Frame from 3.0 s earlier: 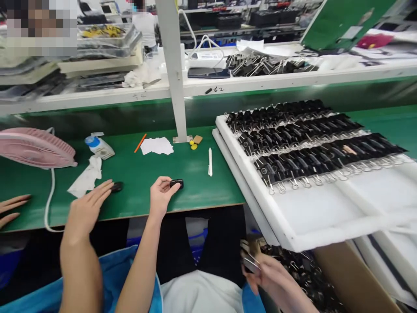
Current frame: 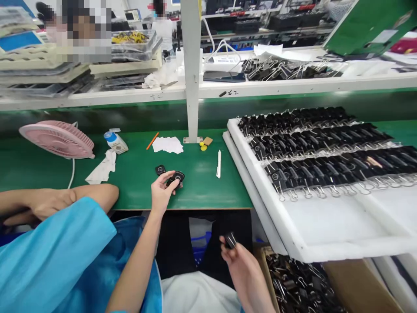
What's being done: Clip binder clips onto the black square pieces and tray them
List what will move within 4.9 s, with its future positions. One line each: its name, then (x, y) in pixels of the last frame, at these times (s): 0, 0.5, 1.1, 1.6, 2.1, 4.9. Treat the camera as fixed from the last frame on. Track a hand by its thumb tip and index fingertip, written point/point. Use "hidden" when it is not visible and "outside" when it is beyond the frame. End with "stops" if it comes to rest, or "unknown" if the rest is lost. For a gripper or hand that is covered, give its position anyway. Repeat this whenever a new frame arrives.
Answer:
black square piece: (178, 178) (175, 185) (178, 195) (181, 194) (199, 206) outside
black square piece: (160, 170) (160, 170) (160, 170) (160, 170) (160, 170) (174, 179)
black binder clip: (172, 184) (170, 190) (169, 195) (170, 195) (186, 200) hidden
black binder clip: (230, 241) (193, 177) (189, 193) (187, 193) (209, 207) hidden
left hand: (179, 179)/(175, 172) (174, 188)/(173, 181) (179, 195)/(181, 187) (181, 195)/(183, 189) (167, 179)/(172, 175) (178, 178)/(174, 178)
right hand: (237, 244)/(232, 256) (194, 182)/(195, 178) (191, 190)/(187, 190) (191, 189)/(186, 191) (206, 211)/(202, 199) unknown

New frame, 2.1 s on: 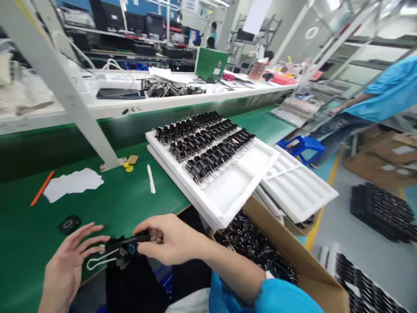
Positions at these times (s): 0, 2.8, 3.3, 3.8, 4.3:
black square piece: (130, 249) (261, 147) stops
black square piece: (70, 224) (95, 231) (92, 226) (80, 227) (92, 232)
black binder clip: hidden hidden (167, 230) (98, 214) (105, 224)
left hand: (77, 240)/(90, 226) (99, 227)/(95, 229) (94, 227)/(90, 225) (83, 231)/(76, 229) (87, 234)/(86, 228)

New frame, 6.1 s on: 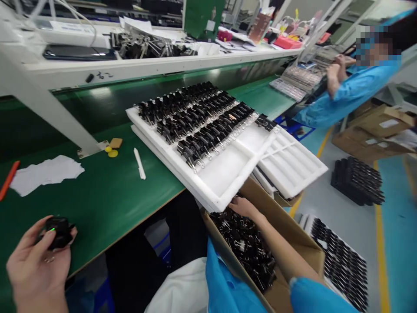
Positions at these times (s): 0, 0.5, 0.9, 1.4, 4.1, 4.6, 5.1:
black square piece: hidden (78, 231) (79, 231) (91, 233) (255, 123) stops
black binder clip: hidden (96, 230) (102, 221) (109, 224) hidden (254, 124) (254, 124)
black binder clip: hidden (154, 244) (111, 211) (113, 219) hidden (264, 130) (264, 130)
right hand: (230, 205)/(232, 207) (155, 240)/(153, 241) (106, 209)/(110, 211) (109, 218)/(108, 219) (218, 219)/(220, 213) (219, 227)/(221, 218) (220, 228)/(215, 220)

